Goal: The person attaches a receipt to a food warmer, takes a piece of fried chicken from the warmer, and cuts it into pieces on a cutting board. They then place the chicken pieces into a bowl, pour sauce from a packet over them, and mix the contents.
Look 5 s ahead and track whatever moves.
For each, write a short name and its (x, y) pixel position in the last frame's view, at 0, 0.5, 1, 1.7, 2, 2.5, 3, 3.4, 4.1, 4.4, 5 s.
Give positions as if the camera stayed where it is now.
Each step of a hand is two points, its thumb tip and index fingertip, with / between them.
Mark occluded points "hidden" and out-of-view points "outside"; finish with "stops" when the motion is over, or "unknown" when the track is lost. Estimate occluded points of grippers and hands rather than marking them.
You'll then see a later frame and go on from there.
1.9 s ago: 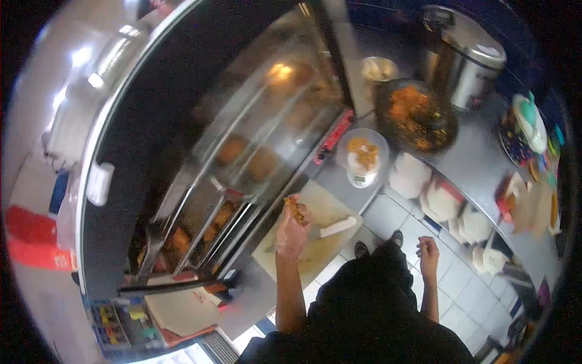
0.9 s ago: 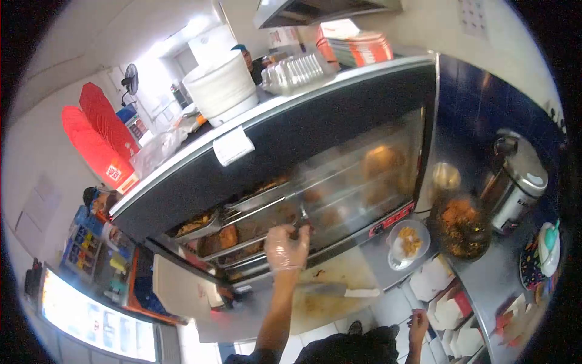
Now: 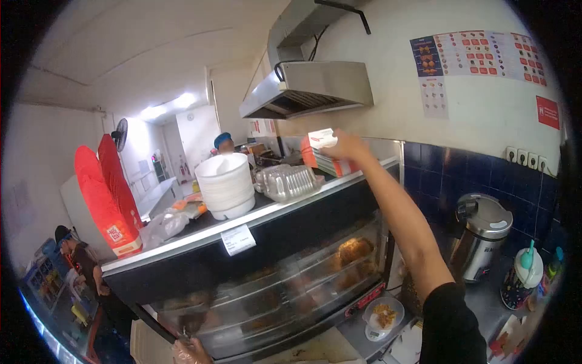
clear plastic bowl: (384, 315) (384, 315) (384, 315) (384, 315) (384, 315) (417, 309) (451, 300) (494, 307) (493, 288) (492, 285) (414, 321)
orange and white takeaway box: (321, 142) (314, 123) (456, 187) (485, 308) (479, 314) (478, 313) (477, 311) (477, 311) (478, 319) (478, 312) (478, 312)
small fried chicken bits: (385, 315) (385, 315) (385, 315) (385, 315) (385, 315) (416, 312) (447, 306) (491, 316) (481, 308) stops
left hand: (197, 339)/(187, 341) (196, 343)/(186, 344) (376, 321)/(362, 320) (492, 252)/(497, 255) (379, 306)/(366, 304) unknown
right hand: (322, 148)/(336, 130) (318, 135)/(328, 117) (467, 225)/(463, 218) (497, 311)/(485, 314) (491, 319)/(480, 321) unknown

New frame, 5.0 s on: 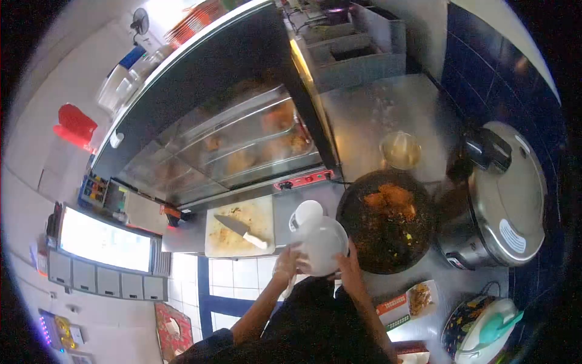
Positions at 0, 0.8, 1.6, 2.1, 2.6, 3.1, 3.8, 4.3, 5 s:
clear plastic bowl: (320, 246) (301, 208) stops
sliding glass warmer door: (246, 146) (246, 146) (246, 146) (246, 146) (246, 146) (240, 144) (191, 170) (173, 169) (173, 169)
left hand: (302, 250)/(303, 242) (251, 224)/(257, 221) (224, 230)/(227, 222) (206, 223)/(207, 216) (197, 220)/(202, 214) (193, 230)/(196, 224) (207, 124)/(208, 109) (270, 62)/(265, 50) (224, 67)/(225, 58)
right hand: (341, 254)/(350, 240) (283, 249)/(289, 236) (284, 242)/(292, 225) (273, 237)/(278, 223) (291, 225)/(297, 215) (278, 126)/(290, 123) (212, 188)/(216, 180) (292, 261)/(295, 255) (315, 257)/(318, 252)

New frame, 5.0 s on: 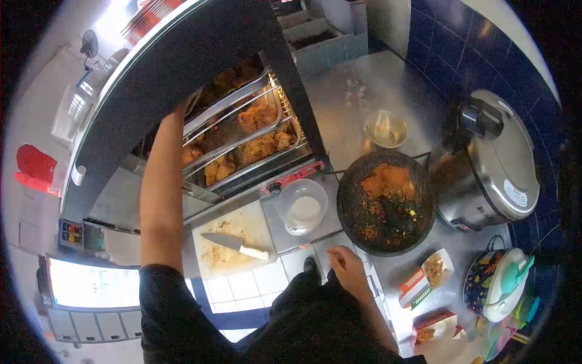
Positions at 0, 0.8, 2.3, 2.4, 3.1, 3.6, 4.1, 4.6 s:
breaded fried chicken fillet: hidden (182, 136) (168, 256) (168, 257) (166, 262) (165, 260) (167, 258) (191, 259)
left hand: (188, 66)/(187, 57) (162, 142)/(165, 132) (156, 261)/(155, 251) (157, 262)/(155, 251) (154, 266)/(154, 256) (153, 264)/(152, 253) (155, 262)/(155, 251) (178, 262)/(180, 253)
right hand: (331, 256)/(331, 251) (278, 255)/(278, 249) (82, 189)/(84, 187) (79, 190)/(83, 188) (75, 182)/(76, 175) (73, 183)/(62, 178) (74, 186)/(63, 181) (70, 189)/(62, 175)

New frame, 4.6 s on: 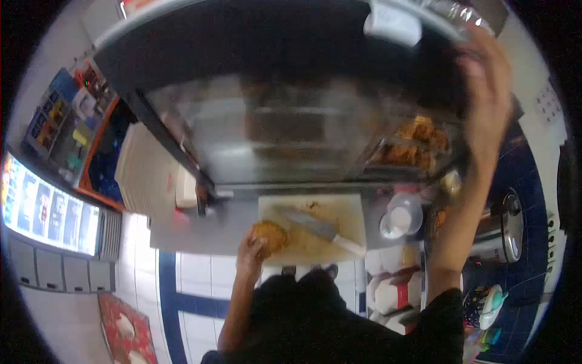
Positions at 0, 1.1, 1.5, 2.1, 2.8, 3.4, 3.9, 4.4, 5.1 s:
white-handled kitchen knife: (324, 230) (324, 239) (312, 249) (307, 247) (302, 251) (298, 250) (310, 252) (312, 248) (318, 246)
breaded fried chicken fillet: (269, 237) (302, 238) stops
left hand: (262, 238)/(255, 224) (302, 231)/(303, 223) (323, 206)/(320, 203) (321, 208)/(317, 208) (310, 212)/(309, 211) (304, 208)/(303, 206) (315, 208)/(312, 207) (322, 209)/(320, 207) (328, 209)/(324, 208)
right hand: (470, 64)/(467, 29) (342, 264)/(344, 263) (319, 267)/(326, 268) (312, 265)/(321, 264) (307, 266)/(315, 265) (304, 268)/(313, 266) (316, 270)/(322, 268) (317, 264)/(323, 260) (323, 259)/(329, 258)

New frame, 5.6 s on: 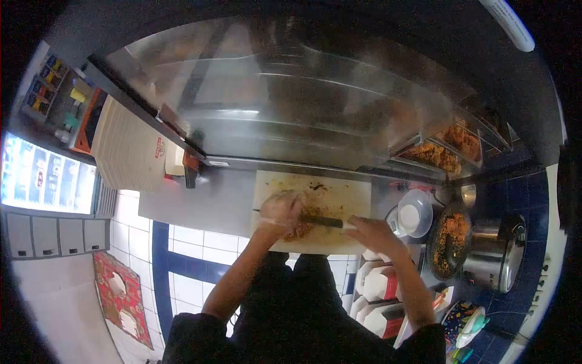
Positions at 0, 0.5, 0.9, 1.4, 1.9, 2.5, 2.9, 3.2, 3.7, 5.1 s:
white-handled kitchen knife: (320, 221) (312, 219) (310, 214) (307, 218) (341, 223) (324, 229) (331, 249) (336, 253) (325, 247) (348, 248)
left hand: (300, 197)/(294, 196) (280, 210)/(273, 206) (276, 202)/(270, 199) (268, 200)/(264, 198) (301, 237)/(282, 205) (317, 232)/(315, 204) (318, 237)/(317, 212) (314, 232)/(316, 212) (315, 234)/(313, 213) (307, 224)/(306, 208)
right hand: (346, 230)/(350, 220) (333, 204)/(344, 207) (332, 205)/(338, 204) (337, 209)/(338, 204) (359, 245)/(364, 238) (339, 256)/(345, 253) (329, 264)/(332, 260) (325, 265)/(329, 258) (314, 256)/(318, 251) (336, 256)/(344, 245)

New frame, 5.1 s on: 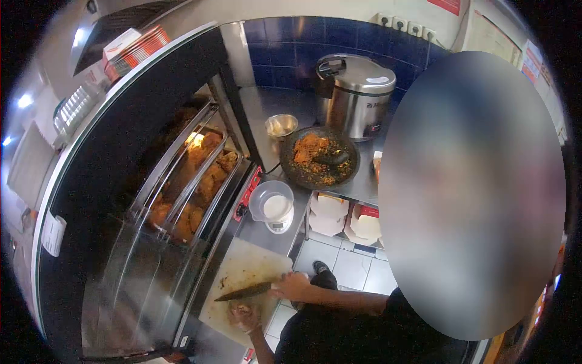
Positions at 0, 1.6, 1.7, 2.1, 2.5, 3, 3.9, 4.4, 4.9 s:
white-handled kitchen knife: (255, 290) (253, 272) stops
breaded fried chicken fillet: (241, 312) hidden hidden (248, 309) (249, 299) (252, 241) (284, 124) stops
clear plastic sauce packet: (279, 126) (284, 112) (292, 109) (327, 118) (309, 111) (319, 119) (340, 134) (331, 134) (330, 134)
left hand: (250, 302)/(234, 299) (252, 314)/(256, 312) (246, 310)/(251, 301) (241, 310)/(242, 306) (240, 304)/(243, 295) (238, 230)/(241, 226) (283, 114)/(277, 113) (253, 266)/(242, 274) (247, 297)/(245, 303)
right hand: (277, 291)/(274, 280) (289, 105)/(291, 106) (298, 104)/(299, 103) (331, 113)/(331, 111) (314, 106)/(313, 104) (304, 106)/(303, 101) (349, 130)/(348, 126) (336, 130)/(337, 127) (337, 128)/(338, 124)

